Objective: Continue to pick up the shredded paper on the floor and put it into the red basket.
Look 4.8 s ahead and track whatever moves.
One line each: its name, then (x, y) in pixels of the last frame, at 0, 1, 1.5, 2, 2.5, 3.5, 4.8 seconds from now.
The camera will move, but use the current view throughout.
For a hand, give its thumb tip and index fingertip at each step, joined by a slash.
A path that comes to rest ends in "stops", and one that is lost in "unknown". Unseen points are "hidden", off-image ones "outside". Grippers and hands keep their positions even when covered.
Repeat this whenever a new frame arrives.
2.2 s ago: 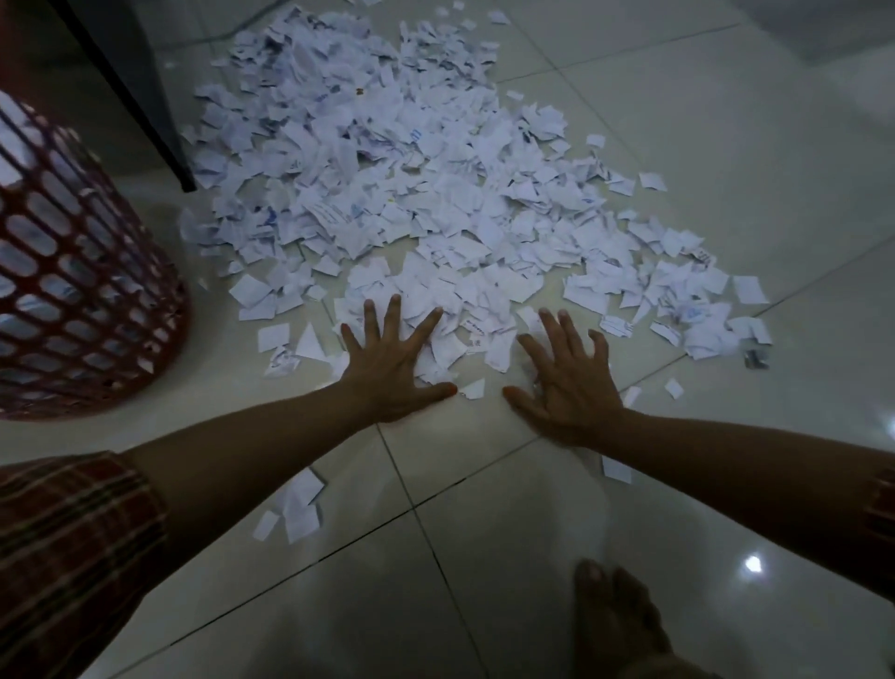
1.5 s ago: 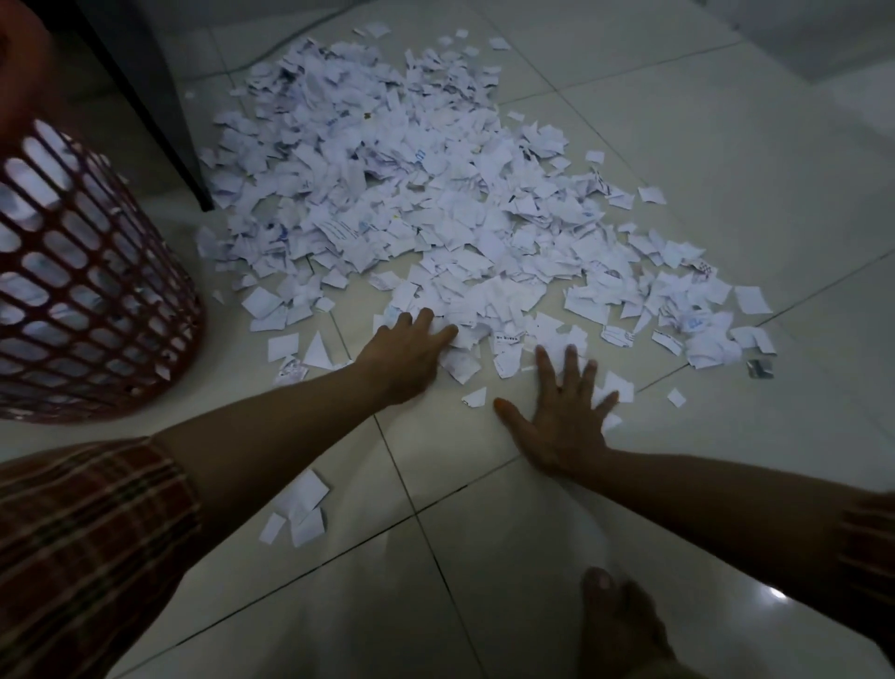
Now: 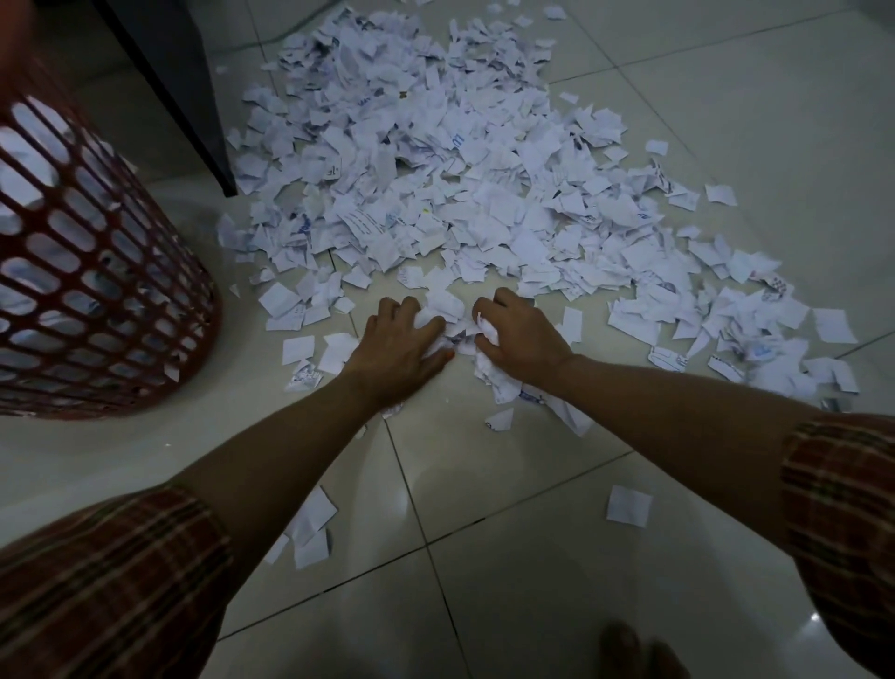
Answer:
handful of white paper scraps: (431, 322) (279, 77) outside outside hidden hidden hidden
handful of white paper scraps: (485, 330) (357, 4) outside outside hidden hidden hidden
left hand: (451, 348)/(435, 322) (301, 112)/(288, 78) outside outside outside (342, 296)/(347, 243) (296, 386)/(319, 334)
right hand: (481, 338)/(482, 323) (345, 12)/outside outside outside outside (370, 281)/(380, 245) (364, 467)/(345, 394)

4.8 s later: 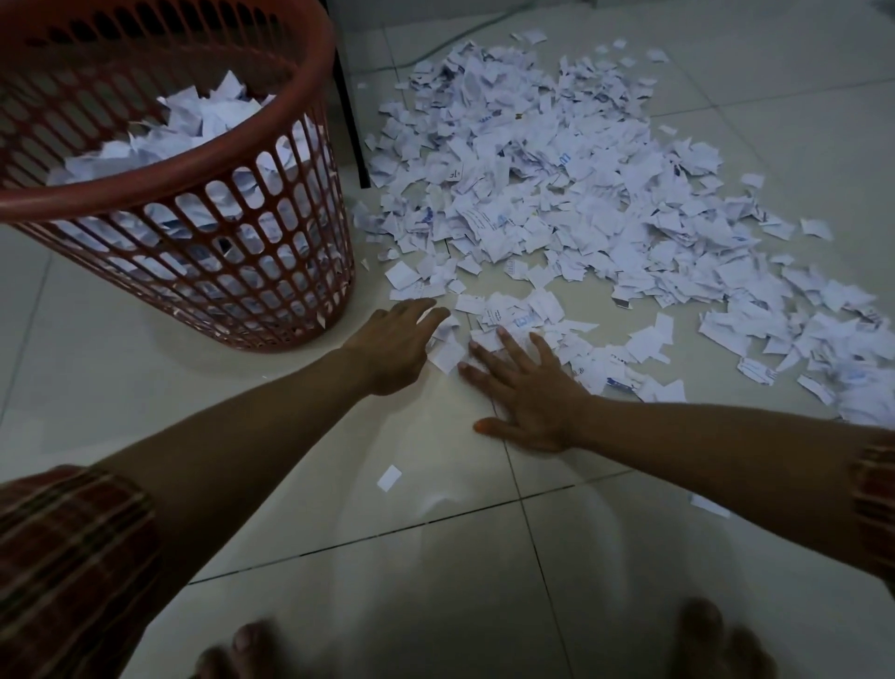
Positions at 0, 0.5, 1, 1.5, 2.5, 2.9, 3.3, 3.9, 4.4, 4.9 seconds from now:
handful of white paper scraps: hidden hidden hidden hidden (520, 322) (521, 337) (522, 342) (498, 308) (456, 152) outside
handful of white paper scraps: hidden hidden hidden hidden (564, 333) (554, 338) (555, 333) (572, 295) (534, 119) outside
left hand: (421, 344)/(445, 304) (397, 340)/(420, 297) (481, 357)/(462, 294) (592, 374)/(557, 295) (537, 348)/(541, 299) (534, 335)/(523, 323) (526, 332)/(512, 340) (501, 301)/(486, 303) (470, 148)/(449, 144) outside
right hand: (476, 420)/(462, 357) (420, 514)/(388, 451) (513, 385)/(519, 338) (621, 426)/(694, 389) (547, 350)/(562, 325) (552, 344)/(561, 336) (555, 350)/(561, 353) (561, 296)/(583, 306) (513, 117)/(539, 136) outside

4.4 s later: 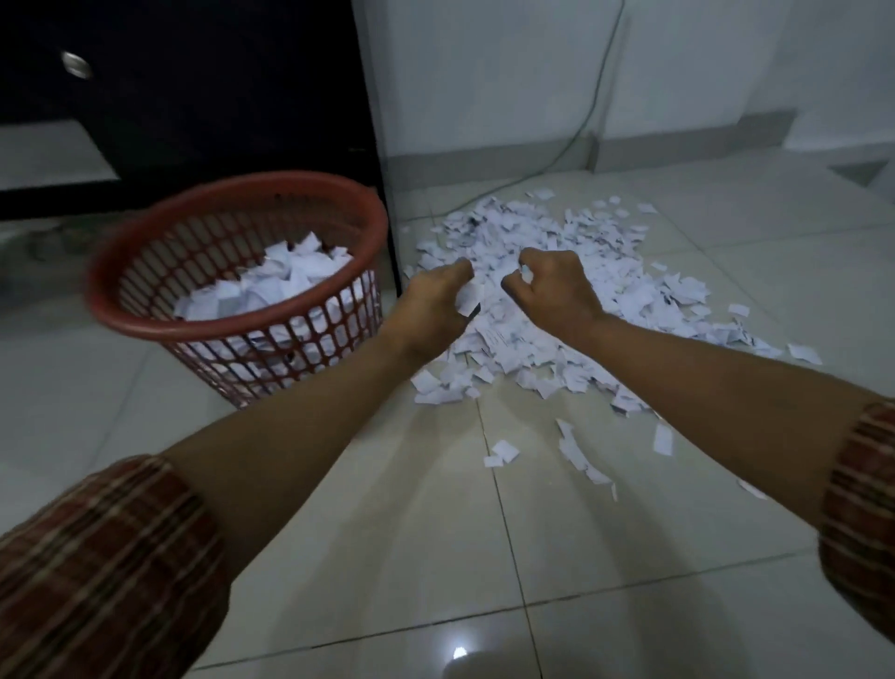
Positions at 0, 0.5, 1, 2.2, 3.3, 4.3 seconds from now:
handful of white paper scraps: (467, 297) (290, 128) (221, 198) hidden hidden hidden
handful of white paper scraps: (526, 274) (362, 135) (258, 196) hidden hidden hidden
left hand: (477, 294)/(462, 290) (295, 127)/(275, 125) (235, 205)/(214, 194) (441, 184)/(435, 175) (638, 484)/(600, 428) (680, 459)/(667, 414)
right hand: (510, 273)/(530, 286) (348, 144)/(366, 165) (242, 191)/(261, 217) (432, 215)/(434, 206) (655, 465)/(656, 435) (735, 446)/(785, 425)

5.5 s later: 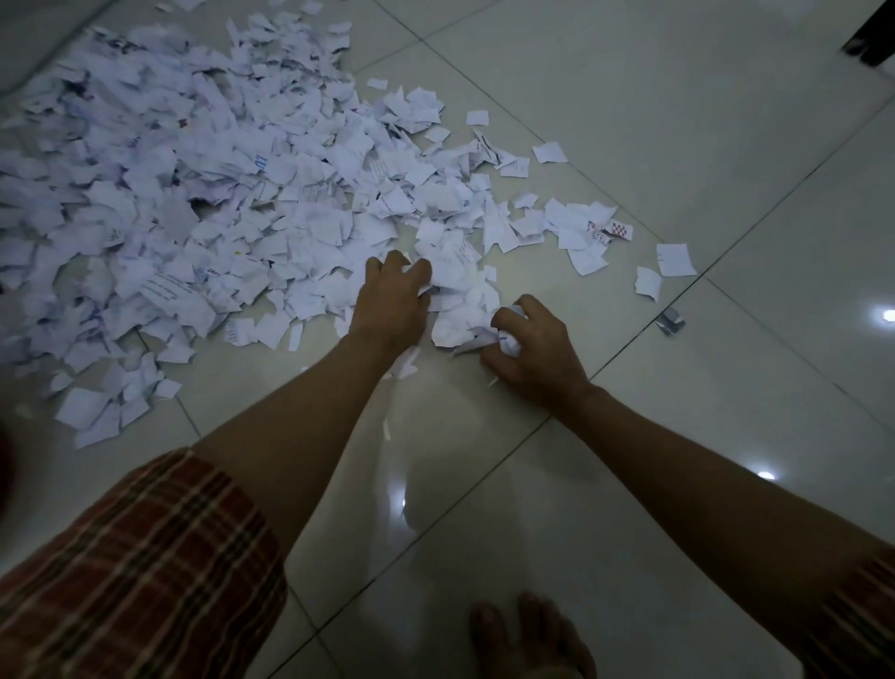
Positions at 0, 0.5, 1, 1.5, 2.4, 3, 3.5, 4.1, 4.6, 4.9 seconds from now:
handful of white paper scraps: (424, 280) (379, 255) (43, 73) hidden outside hidden hidden hidden hidden hidden
handful of white paper scraps: (499, 333) (468, 310) (196, 158) outside hidden hidden hidden hidden hidden hidden
left hand: (416, 296)/(416, 282) (359, 254)/(354, 267) outside unknown
right hand: (493, 338)/(507, 341) (468, 312)/(488, 322) (197, 157)/(239, 181) outside outside outside outside (222, 328)/(214, 307) (335, 355)/(308, 286) (308, 325)/(313, 258)

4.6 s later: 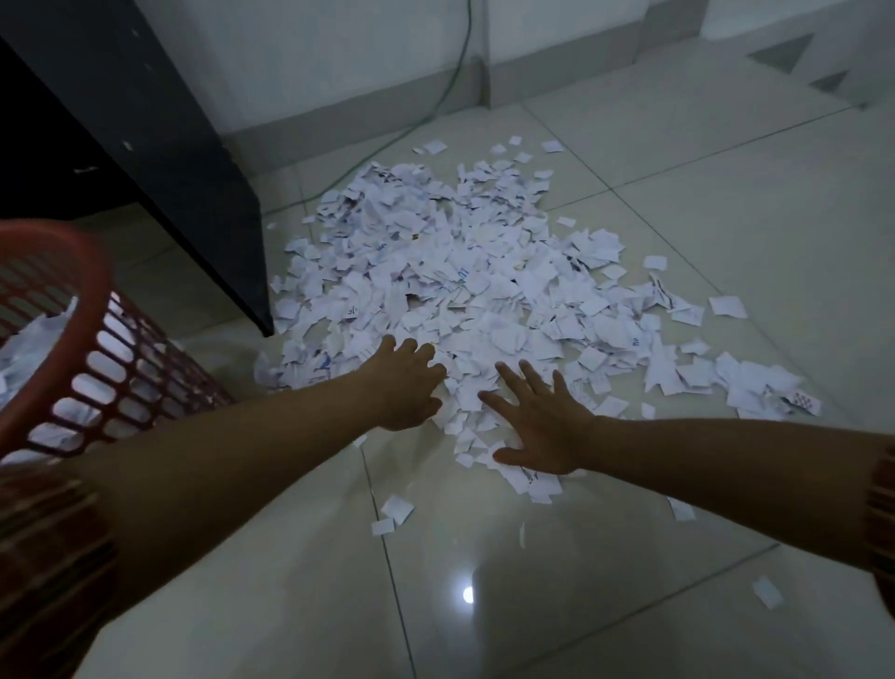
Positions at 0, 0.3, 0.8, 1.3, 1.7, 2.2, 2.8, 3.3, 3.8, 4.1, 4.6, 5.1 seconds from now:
handful of white paper scraps: hidden hidden hidden (476, 363) (485, 371) (462, 381) (411, 328) (191, 244) outside outside hidden hidden
handful of white paper scraps: hidden hidden hidden hidden (535, 355) (536, 360) (463, 316) (291, 238) outside outside hidden hidden
left hand: (441, 399)/(437, 363) (444, 394)/(441, 360) (464, 397)/(467, 358) (511, 414)/(507, 319) (506, 405)/(503, 339) (463, 354)/(475, 342) (407, 302)/(422, 290) (164, 203)/(187, 177) outside outside outside (80, 429)/(77, 383)
right hand: (492, 452)/(482, 386) (474, 418)/(488, 361) (514, 413)/(513, 354) (530, 362)/(562, 307) (537, 376)/(536, 354) (540, 378)/(537, 371) (478, 340)/(471, 332) (309, 266)/(303, 253) outside outside outside outside

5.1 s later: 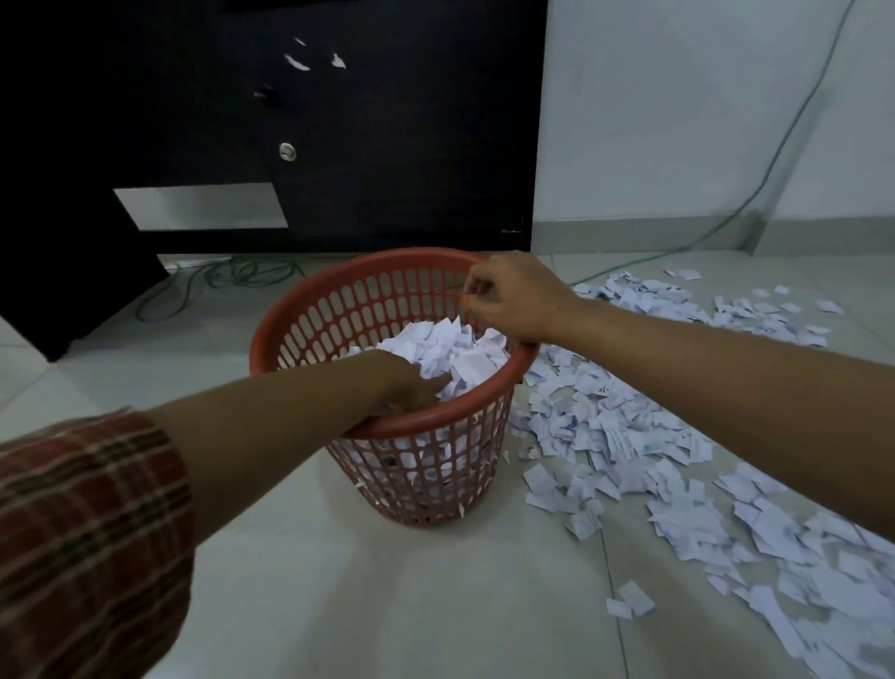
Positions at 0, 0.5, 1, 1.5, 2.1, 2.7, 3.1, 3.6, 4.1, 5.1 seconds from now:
large handful of white paper scraps: hidden hidden hidden hidden hidden (677, 465) (670, 465) (672, 457) (703, 350) (398, 329)
left hand: (454, 401)/(443, 368) (476, 345)/(463, 277) (587, 278)/(577, 212) (696, 403)/(713, 344) (659, 487)/(652, 415) (670, 487)/(674, 448) (645, 461)/(649, 449) (650, 440)/(663, 430) (686, 332)/(706, 307) (396, 378)/(400, 305)
right hand: (464, 294)/(468, 299) (498, 279)/(504, 279) (614, 317)/(620, 302) (718, 482)/(725, 441) (696, 544)/(695, 489) (717, 436)/(761, 399) (684, 472)/(699, 441) (685, 490)/(682, 467) (686, 402)/(702, 392) (401, 343)/(395, 298)

